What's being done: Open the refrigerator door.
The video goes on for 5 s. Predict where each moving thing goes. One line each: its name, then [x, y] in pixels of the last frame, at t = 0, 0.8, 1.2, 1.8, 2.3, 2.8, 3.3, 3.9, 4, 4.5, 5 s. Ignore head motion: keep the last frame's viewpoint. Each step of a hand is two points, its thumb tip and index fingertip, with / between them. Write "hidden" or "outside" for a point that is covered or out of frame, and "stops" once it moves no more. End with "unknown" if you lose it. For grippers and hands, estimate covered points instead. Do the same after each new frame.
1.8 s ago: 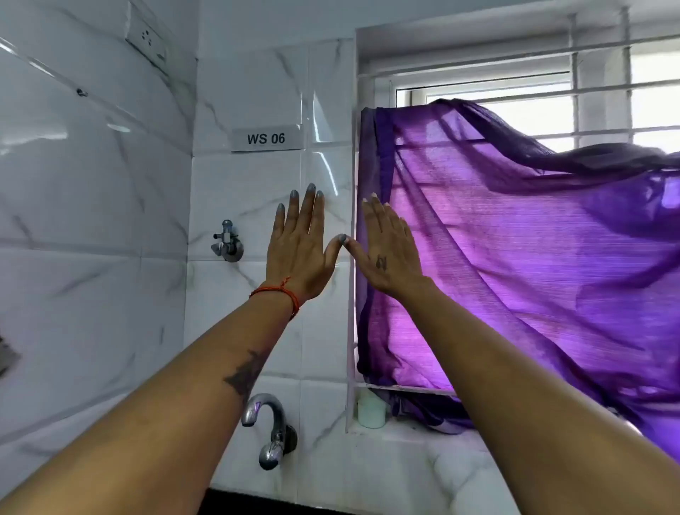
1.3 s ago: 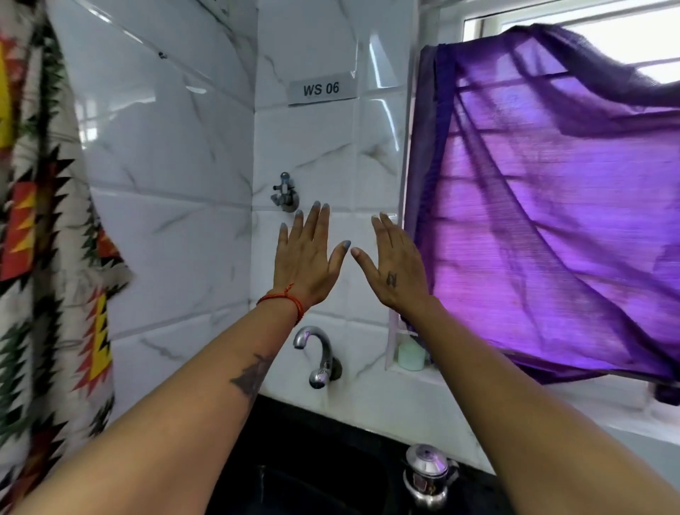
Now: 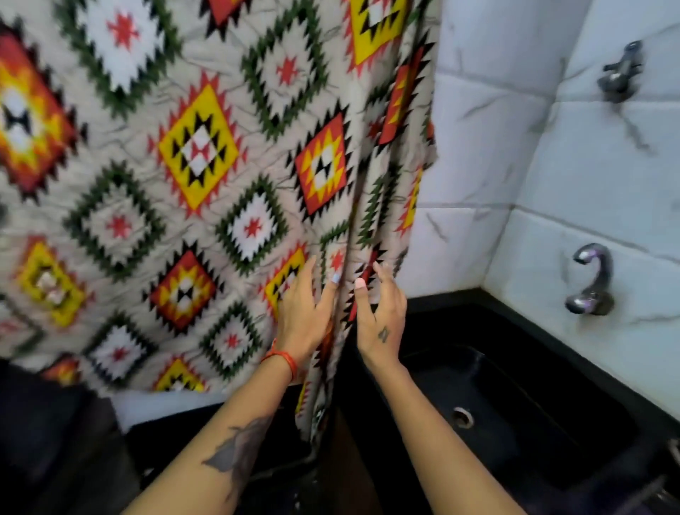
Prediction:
left hand: [334, 274]/[313, 252] [80, 428]/[26, 423] outside unknown
right hand: [360, 279]/[374, 260] [96, 425]/[110, 378] outside unknown

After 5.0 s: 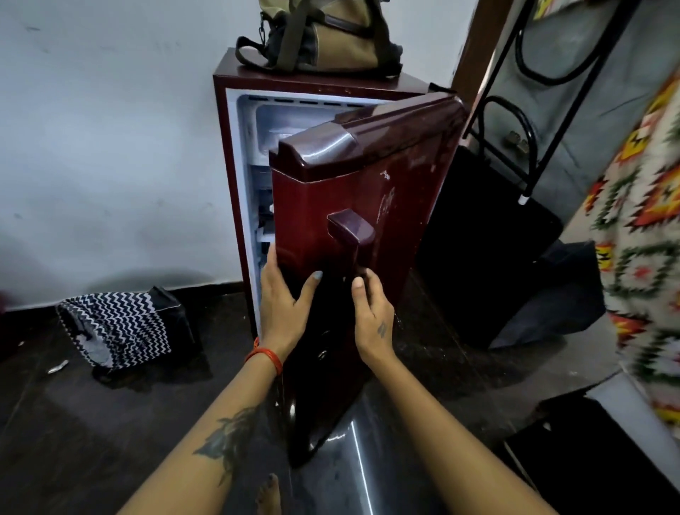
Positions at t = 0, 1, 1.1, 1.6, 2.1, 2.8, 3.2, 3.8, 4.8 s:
maroon refrigerator door: [359, 257] [436, 304] [438, 304] [464, 302] [501, 290] [511, 273] [507, 263] stops
left hand: [319, 271]/[274, 239] [413, 333]/[402, 293] [422, 330]/[408, 282] [483, 310]/[474, 272] [554, 298]/[546, 266] [580, 268]/[567, 234] [589, 269]/[576, 234] [559, 276]/[534, 247] [352, 230]/[332, 208]
right hand: [355, 279]/[353, 267] [443, 342]/[491, 296] [457, 347]/[507, 298] [550, 361]/[622, 313] [591, 305]/[603, 280] [626, 284]/[652, 260] [616, 276]/[661, 249] [595, 288]/[612, 278] [366, 229]/[388, 216]

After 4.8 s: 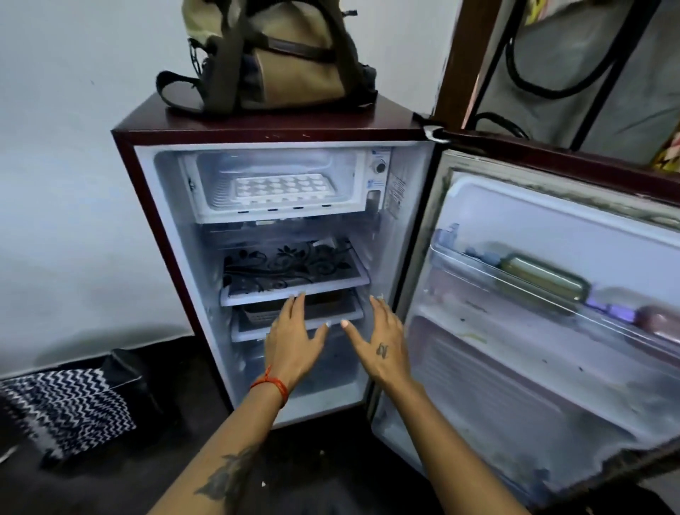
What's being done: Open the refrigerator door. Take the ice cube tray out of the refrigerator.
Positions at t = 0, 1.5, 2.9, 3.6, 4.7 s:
white ice cube tray: [283, 188] [282, 192] [306, 254] [410, 331] outside
left hand: [327, 319]/[299, 287] [253, 191]/[231, 197] [246, 266]/[236, 256] [347, 332]/[337, 325] outside
right hand: [344, 319]/[374, 292] [315, 191]/[327, 185] [358, 264]/[359, 269] [493, 366]/[490, 365] outside

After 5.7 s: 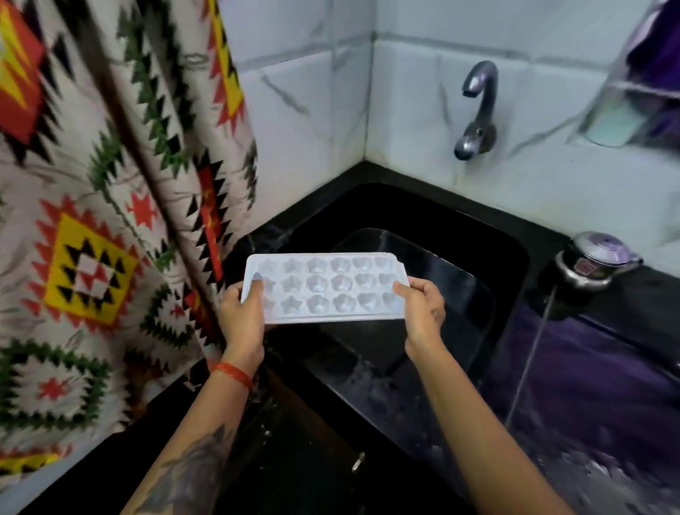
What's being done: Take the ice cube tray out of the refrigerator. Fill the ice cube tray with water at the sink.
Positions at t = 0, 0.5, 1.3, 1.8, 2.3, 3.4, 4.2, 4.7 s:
white ice cube tray: [325, 287] [384, 253] [399, 220] [402, 225] [398, 235] [390, 228] [404, 229] [425, 219]
left hand: [256, 275]/[259, 284] [323, 230]/[327, 242] [349, 193]/[352, 204] [353, 195]/[356, 207] [351, 202]/[354, 214] [327, 192]/[338, 199] [356, 229]/[361, 227] [375, 233]/[380, 234]
right hand: [398, 283]/[401, 280] [449, 257]/[454, 255] [450, 156]/[473, 162] [452, 150]/[468, 133] [456, 156]/[465, 138] [447, 240]/[440, 241] [459, 234]/[458, 226] [480, 201]/[480, 197]

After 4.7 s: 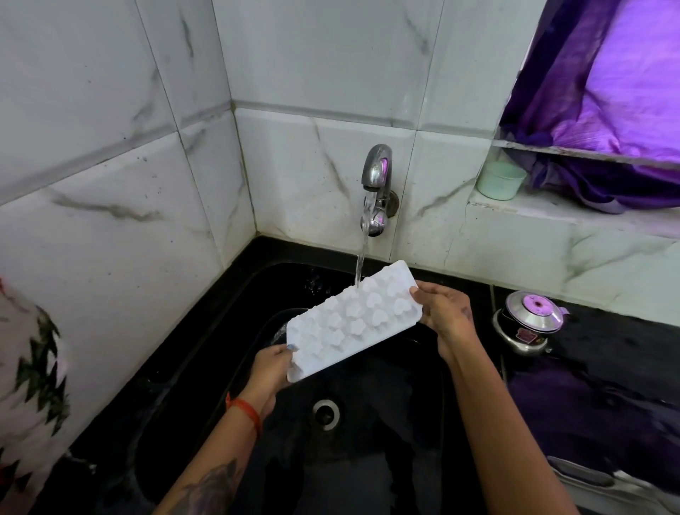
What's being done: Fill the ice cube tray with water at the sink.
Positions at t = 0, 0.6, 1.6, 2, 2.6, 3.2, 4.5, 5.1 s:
white ice cube tray: [354, 321] [390, 321] [304, 329] [308, 346] [316, 347] [321, 338] [400, 323] [386, 319]
left hand: [297, 349]/[304, 350] [331, 332]/[333, 331] [250, 340]/[237, 329] [242, 345]/[249, 348] [232, 340]/[257, 352] [245, 344]/[261, 325] [337, 328]/[338, 311] [328, 314]/[326, 294]
right hand: [411, 291]/[408, 284] [456, 311]/[452, 303] [365, 320]/[366, 314] [369, 319]/[367, 332] [388, 326]/[374, 328] [389, 341]/[393, 324] [463, 330]/[469, 312] [448, 335]/[454, 315]

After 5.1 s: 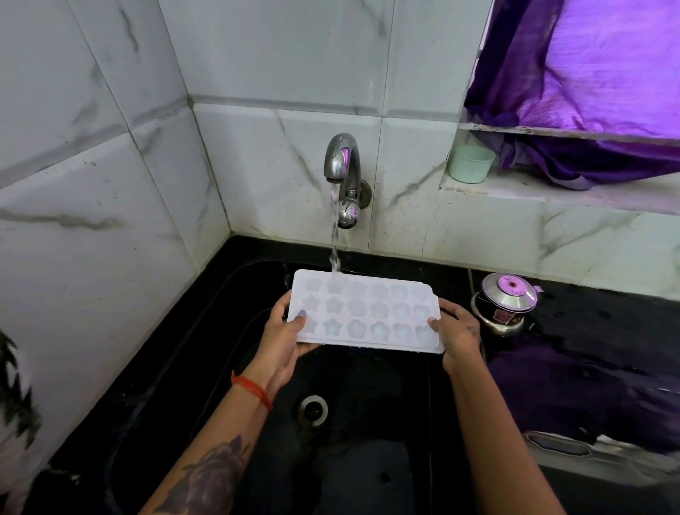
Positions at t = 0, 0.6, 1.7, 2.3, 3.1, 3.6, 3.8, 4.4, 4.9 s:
white ice cube tray: [365, 311] [312, 316] [303, 324] [309, 322] [312, 338] [317, 352] [316, 351] [317, 343] [316, 345]
left hand: [305, 311]/[302, 290] [246, 320]/[246, 307] [237, 327]/[238, 315] [242, 325]/[244, 314] [235, 342]/[244, 335] [228, 331]/[252, 344] [226, 328]/[247, 344] [225, 317]/[246, 334] [225, 318]/[247, 335]
right hand: [428, 322]/[433, 301] [376, 310]/[381, 294] [336, 203]/[334, 219] [347, 201]/[337, 228] [371, 320]/[364, 309] [380, 321]/[369, 311] [374, 310]/[373, 312] [363, 323]/[371, 312] [363, 321]/[367, 312]

